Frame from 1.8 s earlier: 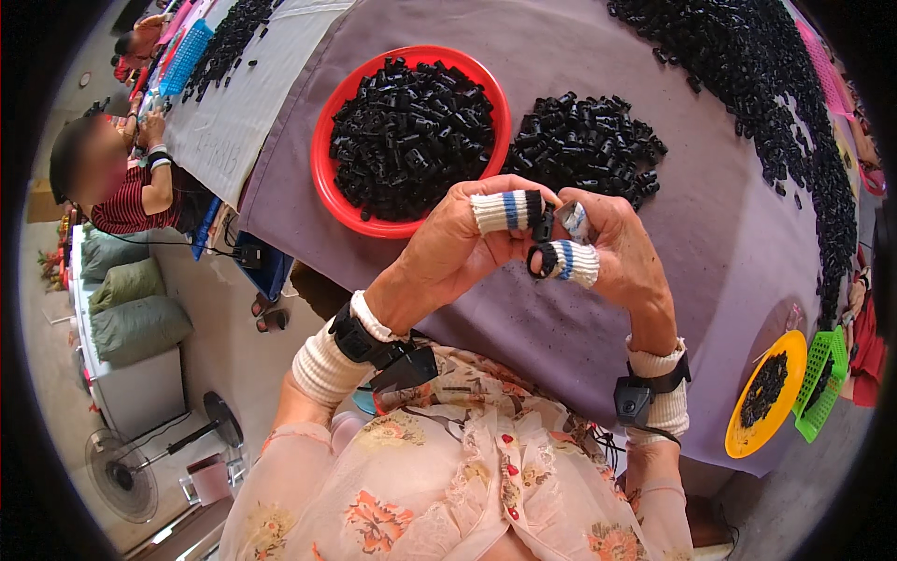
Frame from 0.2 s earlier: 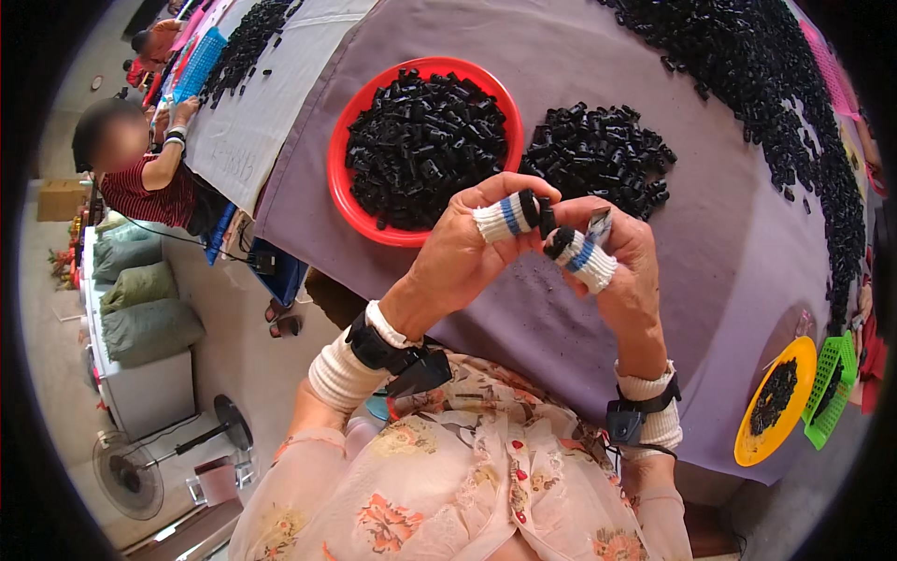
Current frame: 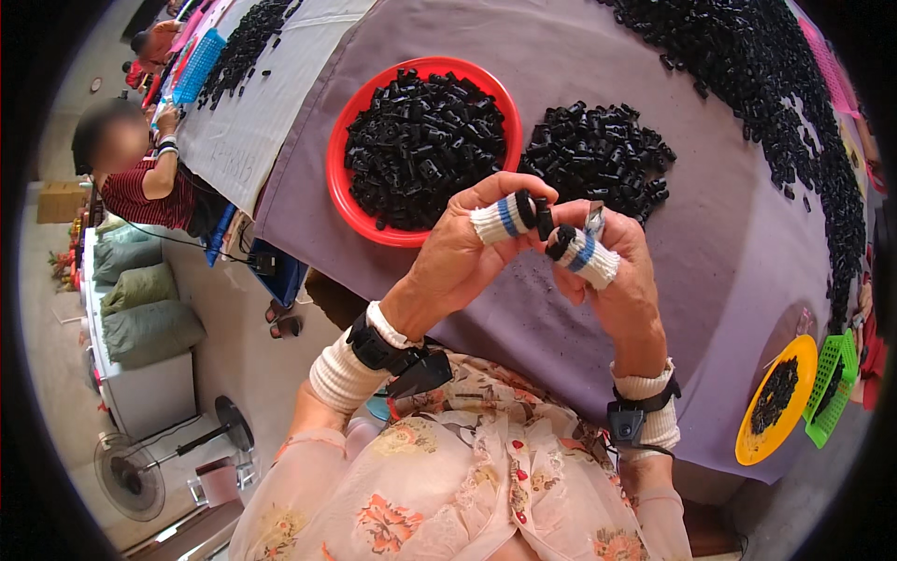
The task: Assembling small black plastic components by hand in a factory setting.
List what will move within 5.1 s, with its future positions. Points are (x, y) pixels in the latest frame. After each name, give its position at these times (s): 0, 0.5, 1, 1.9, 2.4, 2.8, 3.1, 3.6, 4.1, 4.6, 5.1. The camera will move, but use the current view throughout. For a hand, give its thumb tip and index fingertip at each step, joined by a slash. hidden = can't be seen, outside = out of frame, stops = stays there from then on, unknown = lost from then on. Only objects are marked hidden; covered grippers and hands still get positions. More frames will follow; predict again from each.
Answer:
small trimming knife with wrapped handle: (594, 223) (589, 218) (592, 224) (583, 236) (582, 239) (576, 234) (588, 229) (594, 203) (572, 215) (535, 223) (594, 219)
small black plastic part: (544, 219) (543, 222) (542, 220) (534, 216) (534, 221) (524, 222) (526, 228) (536, 243) hidden hidden hidden
left hand: (514, 203)/(539, 185) (533, 234)/(543, 199) (524, 216)/(535, 192) (499, 202)/(516, 181) (506, 205)/(524, 189) (493, 204)/(524, 195) (489, 206)/(525, 198) (500, 220)/(533, 216) (360, 132)/(373, 112) (402, 176)/(436, 177) (448, 197)/(495, 176)
right hand: (550, 243)/(543, 224) (551, 239)/(545, 228) (553, 236)/(544, 230) (529, 251)/(550, 228) (527, 249)/(549, 229) (522, 268)/(556, 247) (528, 257)/(556, 243) (548, 217)/(561, 221) (552, 229)/(553, 215) (541, 231)/(549, 227) (557, 233)/(556, 225)

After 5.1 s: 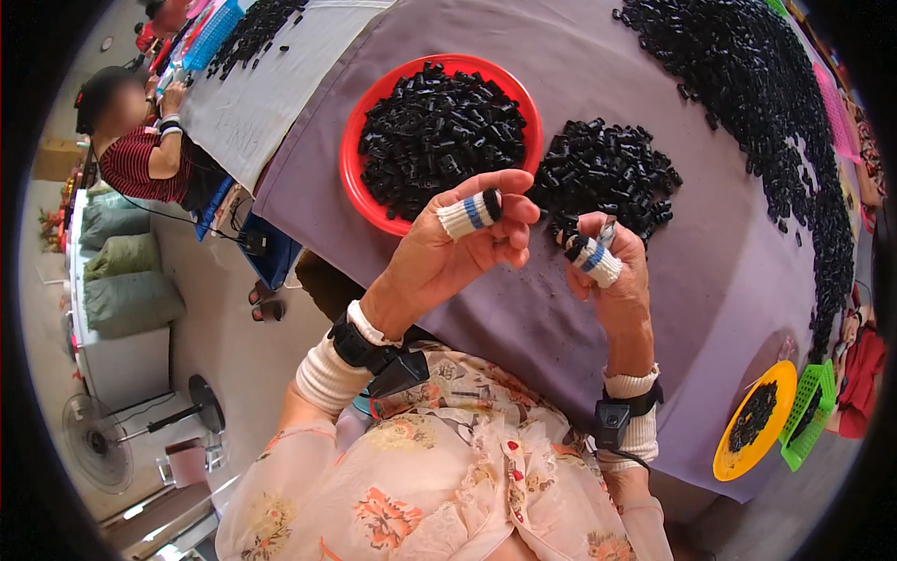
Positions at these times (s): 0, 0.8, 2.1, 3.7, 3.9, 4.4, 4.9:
small trimming knife with wrapped handle: (607, 233) (614, 246) (615, 276) (617, 232) (615, 228) (596, 232) (594, 233)
small black plastic part: (563, 226) (578, 249) (571, 228) (567, 218) (566, 213) (570, 229) (571, 237)
left hand: (477, 194)/(523, 180) (569, 246)/(581, 224) (549, 211)/(575, 198) (549, 205)/(571, 192) (543, 196)/(569, 188) (551, 204)/(577, 199) (551, 205)/(576, 200)
right hand: (571, 242)/(570, 235) (590, 261)/(579, 246) (575, 261)/(586, 220) (579, 239)/(580, 235) (580, 234)/(579, 234) (549, 264)/(580, 248) (549, 267)/(577, 248)

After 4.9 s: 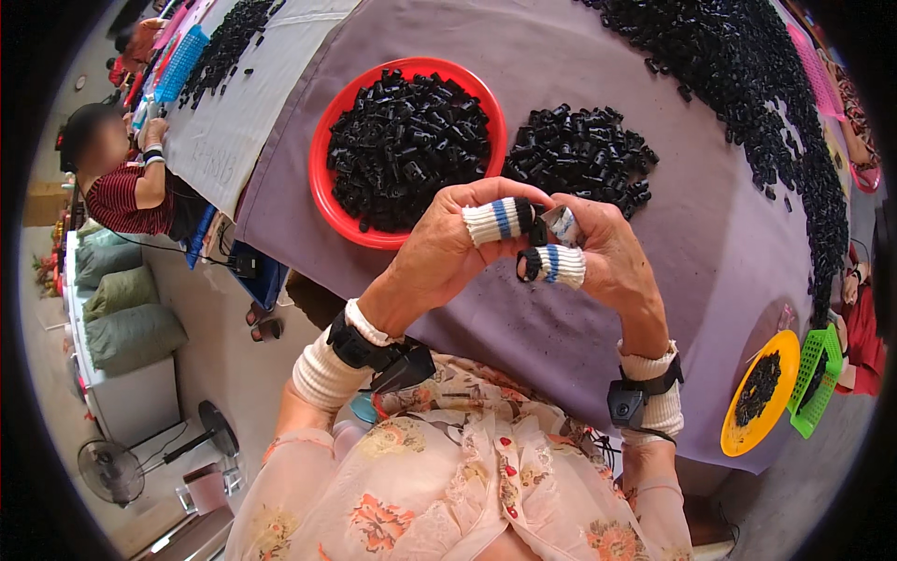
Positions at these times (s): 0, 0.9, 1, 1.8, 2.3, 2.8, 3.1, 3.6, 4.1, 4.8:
small trimming knife with wrapped handle: (562, 224) (572, 222) (568, 225) (569, 225) (566, 229) (577, 224) (585, 209) (588, 182) (584, 219) (558, 244)
small black plastic part: (538, 231) (542, 229) (540, 233) (540, 235) (539, 241) (542, 223) (540, 224) (534, 224) (529, 215) (523, 226)
left hand: (511, 202)/(540, 193) (515, 196)/(546, 195) (514, 199)/(543, 198) (515, 197)/(546, 196) (521, 206)/(547, 203) (516, 194)/(548, 193) (515, 198)/(544, 197) (502, 195)/(534, 191) (500, 199)/(527, 181) (499, 202)/(515, 190)
right hand: (518, 265)/(548, 241) (526, 265)/(557, 241) (523, 266)/(554, 242) (528, 269)/(555, 243) (527, 271)/(556, 244) (533, 260)/(559, 239) (541, 239)/(558, 230) (543, 204)/(550, 210) (530, 239)/(548, 210) (527, 243)/(534, 217)

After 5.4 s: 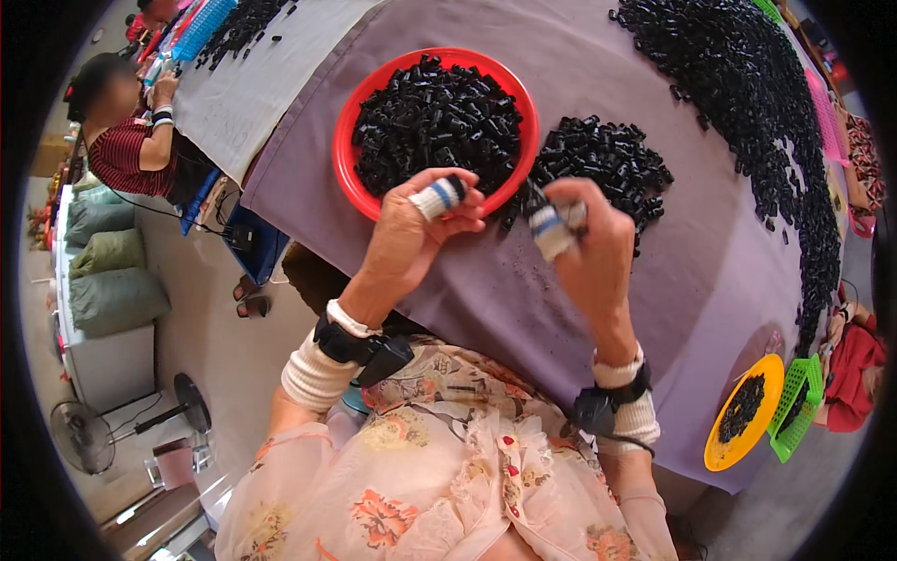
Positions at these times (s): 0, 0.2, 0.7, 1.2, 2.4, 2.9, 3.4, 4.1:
small trimming knife with wrapped handle: (572, 216) (571, 154) (553, 229) (599, 232) (595, 225) (589, 226) (590, 227) (608, 230)
left hand: (450, 183)/(474, 179) (437, 189)/(457, 187) (471, 201)/(493, 206) (537, 219)/(549, 211) (535, 189)/(564, 184) (545, 201)/(570, 196) unknown
right hand: (540, 218)/(551, 193) (534, 163)/(537, 138) (553, 232)/(560, 224) (562, 249)/(573, 231) (548, 256)/(577, 241) (550, 264)/(572, 246) (546, 267)/(577, 248) (563, 245)/(585, 220)

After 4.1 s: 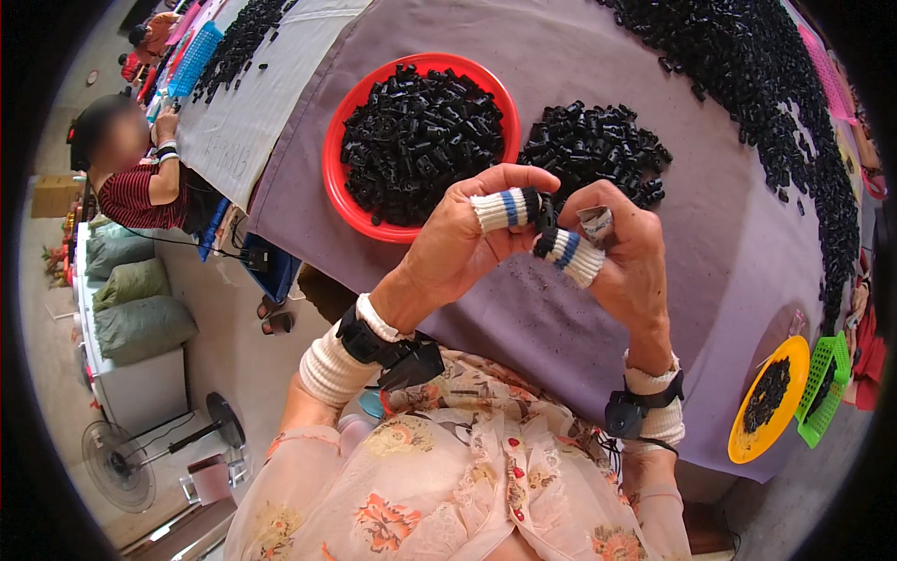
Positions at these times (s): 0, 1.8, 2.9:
small trimming knife with wrapped handle: (596, 224) (580, 219) (573, 222)
right hand: (548, 244)/(569, 215) (534, 249)/(565, 235) (532, 260)/(560, 245)

